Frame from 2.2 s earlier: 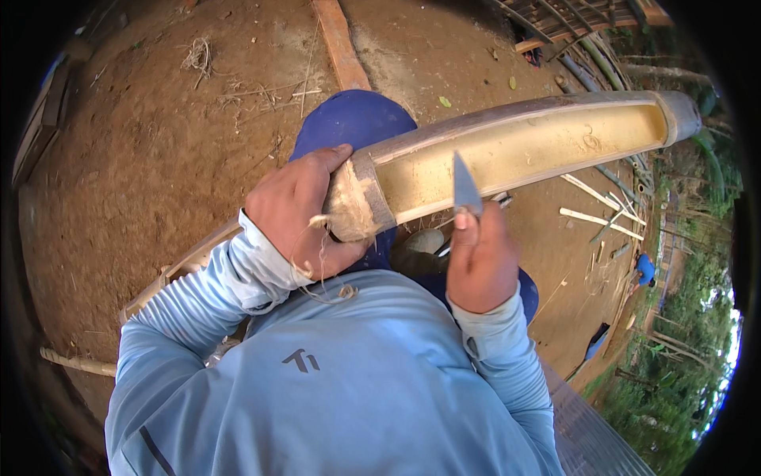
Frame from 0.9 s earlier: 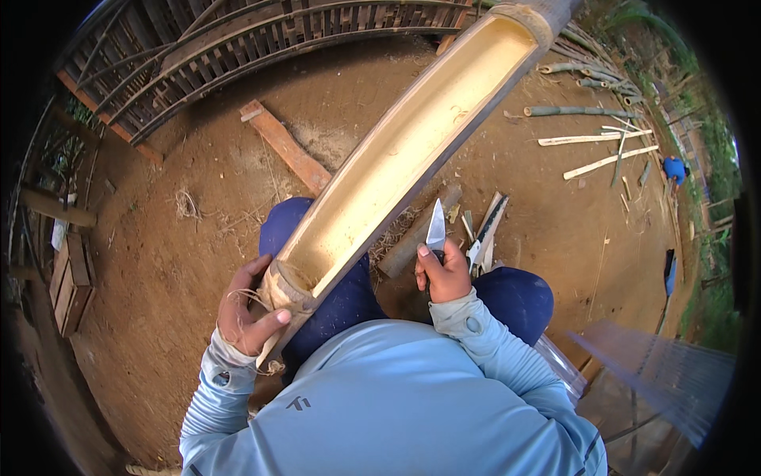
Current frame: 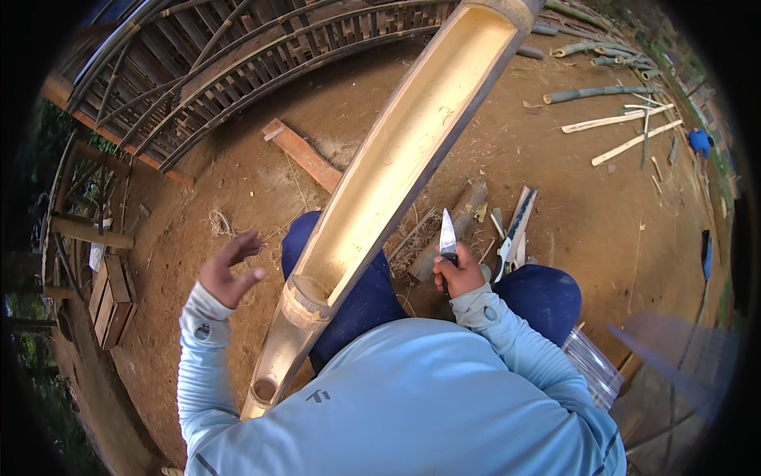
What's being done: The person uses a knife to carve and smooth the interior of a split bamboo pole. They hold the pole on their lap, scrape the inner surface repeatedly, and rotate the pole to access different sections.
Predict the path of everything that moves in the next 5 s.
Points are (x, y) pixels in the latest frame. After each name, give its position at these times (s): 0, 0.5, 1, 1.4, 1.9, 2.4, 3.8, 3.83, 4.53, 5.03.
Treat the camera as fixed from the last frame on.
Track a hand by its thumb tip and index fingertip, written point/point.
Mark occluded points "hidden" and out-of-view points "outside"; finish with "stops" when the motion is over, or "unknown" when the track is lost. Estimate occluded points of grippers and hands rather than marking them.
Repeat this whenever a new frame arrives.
split bamboo pole: (360, 202) (361, 198) (359, 194) (363, 198) (361, 197) (362, 200) (395, 223) (396, 224) (412, 219) (417, 217)
knife with black handle: (448, 244) (442, 250) (435, 256) (437, 259) (432, 261) (434, 261) (521, 110) (524, 105) (521, 118) (508, 117)
left hand: (261, 273)/(250, 232) (313, 283)/(315, 210) (317, 267)/(334, 224) (320, 260)/(343, 226) (318, 262)/(339, 228) (323, 324)/(328, 226) (335, 333)/(290, 275) stops
right hand: (434, 258)/(436, 250) (433, 266)/(432, 255) (426, 270)/(428, 262) (425, 273)/(426, 265) (421, 274)/(425, 266) (422, 275)/(426, 268) (522, 117)/(520, 127) (523, 114)/(522, 125) (520, 129)/(532, 149) (509, 128)/(516, 150)

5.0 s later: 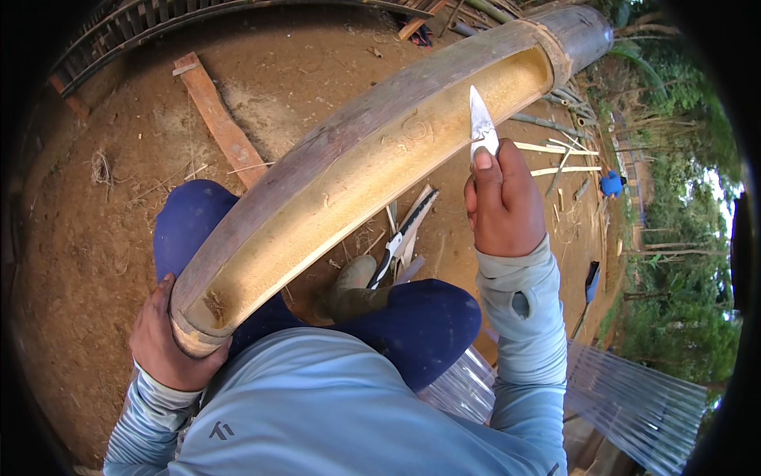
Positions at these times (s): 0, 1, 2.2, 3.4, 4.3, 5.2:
split bamboo pole: (321, 205) (307, 214) (235, 272) (312, 204) (275, 220) (299, 216)
knife with black handle: (484, 137) (379, 216) (310, 291) (488, 121) (271, 291) (495, 111)
right hand: (482, 149)/(475, 174) (374, 232)/(385, 237) (305, 305)/(310, 310) (482, 136)/(483, 163) (282, 303)/(297, 296) (489, 121)/(487, 153)

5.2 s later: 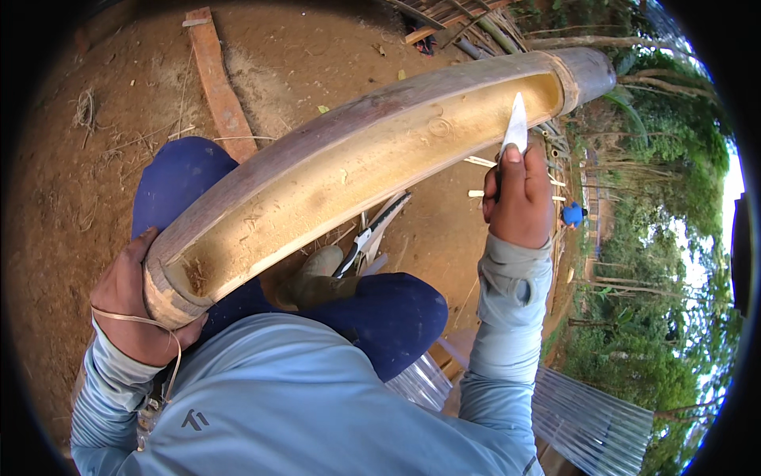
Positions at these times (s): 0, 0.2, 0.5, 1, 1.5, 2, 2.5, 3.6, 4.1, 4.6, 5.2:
split bamboo pole: (309, 193) (308, 194) (307, 192) (308, 192) (312, 190) (312, 188) (313, 189) (283, 202) (273, 203) (263, 209) (254, 214)
knife with black handle: (515, 138) (481, 149) (455, 163) (503, 150) (520, 143) (480, 154) (462, 156) (416, 189) (367, 218) (367, 210) (354, 222)
left hand: (186, 312)/(149, 226) (186, 312)/(148, 226) (190, 306)/(150, 226) (190, 308)/(151, 228) (189, 307)/(151, 225) (188, 304)/(152, 225) (194, 305)/(154, 224) (196, 308)/(158, 224) stops
right hand: (508, 145)/(498, 171) (473, 161)/(469, 187) (446, 177)/(447, 198) (494, 157)/(486, 182) (514, 148)/(500, 170) (473, 164)/(471, 185) (462, 169)/(455, 187) (401, 206)/(407, 214) (364, 233)/(376, 242) (356, 228)/(367, 232) (349, 238)/(354, 245)

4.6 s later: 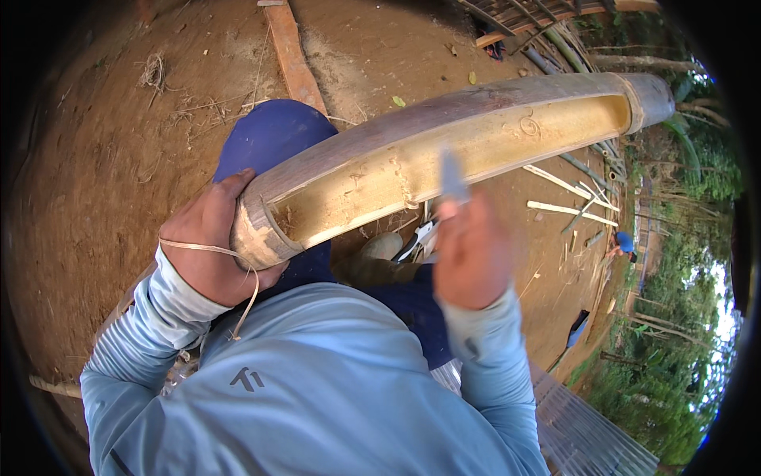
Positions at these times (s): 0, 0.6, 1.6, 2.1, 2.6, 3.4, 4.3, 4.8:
split bamboo pole: (354, 174) (347, 175) (343, 176) (346, 175) (342, 179) (338, 186) (337, 178) (334, 175)
knife with black handle: (453, 190) (441, 200) (447, 183) (407, 208) (379, 220) (341, 243) (331, 240) (412, 211)
right hand: (442, 206)/(450, 212) (435, 213)/(436, 223) (416, 207)/(425, 211) (405, 221)/(418, 223) (372, 235)/(388, 233) (335, 259)/(351, 253) (329, 251)/(348, 243) (394, 226)/(395, 236)

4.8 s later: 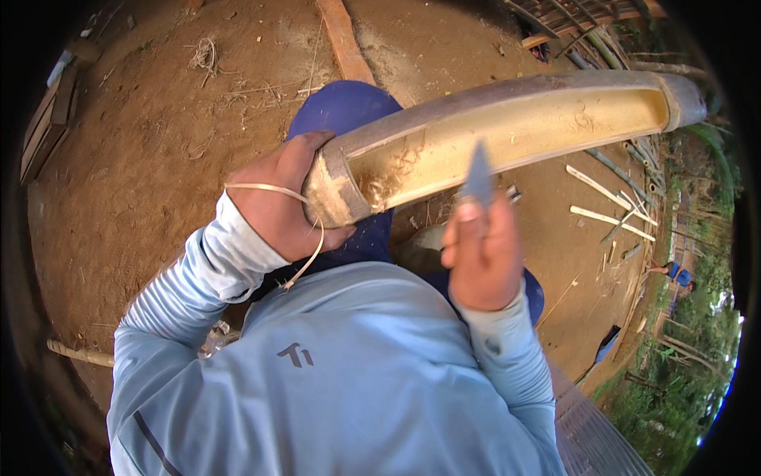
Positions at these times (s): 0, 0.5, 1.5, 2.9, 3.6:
split bamboo pole: (402, 155) (402, 155) (391, 151) (439, 141) (451, 134)
knife with black handle: (477, 190) (500, 224) (484, 220) (639, 137) (657, 133)
left hand: (336, 226)/(327, 137) (348, 245)/(353, 146) (132, 201)/(126, 190) (297, 230)/(290, 142) (292, 234)/(280, 143)
right hand: (461, 203)/(459, 214) (479, 226)/(480, 226) (473, 231)/(463, 229) (631, 139)/(613, 153) (653, 133)/(638, 144)

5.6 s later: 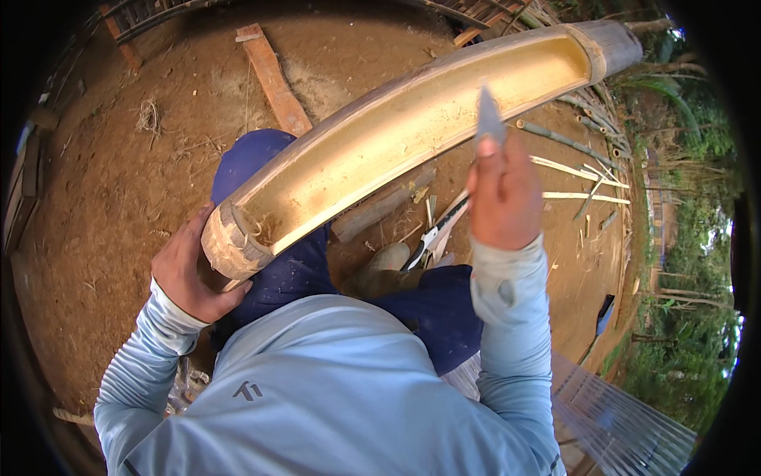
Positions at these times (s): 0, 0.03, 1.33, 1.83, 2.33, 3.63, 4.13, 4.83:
split bamboo pole: (339, 164) (339, 165) (326, 177) (318, 182) (316, 184) (311, 187) (307, 190) (300, 192)
knife with black handle: (490, 130) (502, 123) (455, 151) (369, 205) (416, 178) (360, 213) (352, 216) (338, 221)
right hand: (476, 146)/(479, 165) (476, 145)/(478, 165) (442, 167)/(447, 180) (369, 220)/(386, 221) (412, 190)/(425, 197) (364, 224)/(378, 223) (351, 228)/(366, 229) (341, 236)/(358, 233)

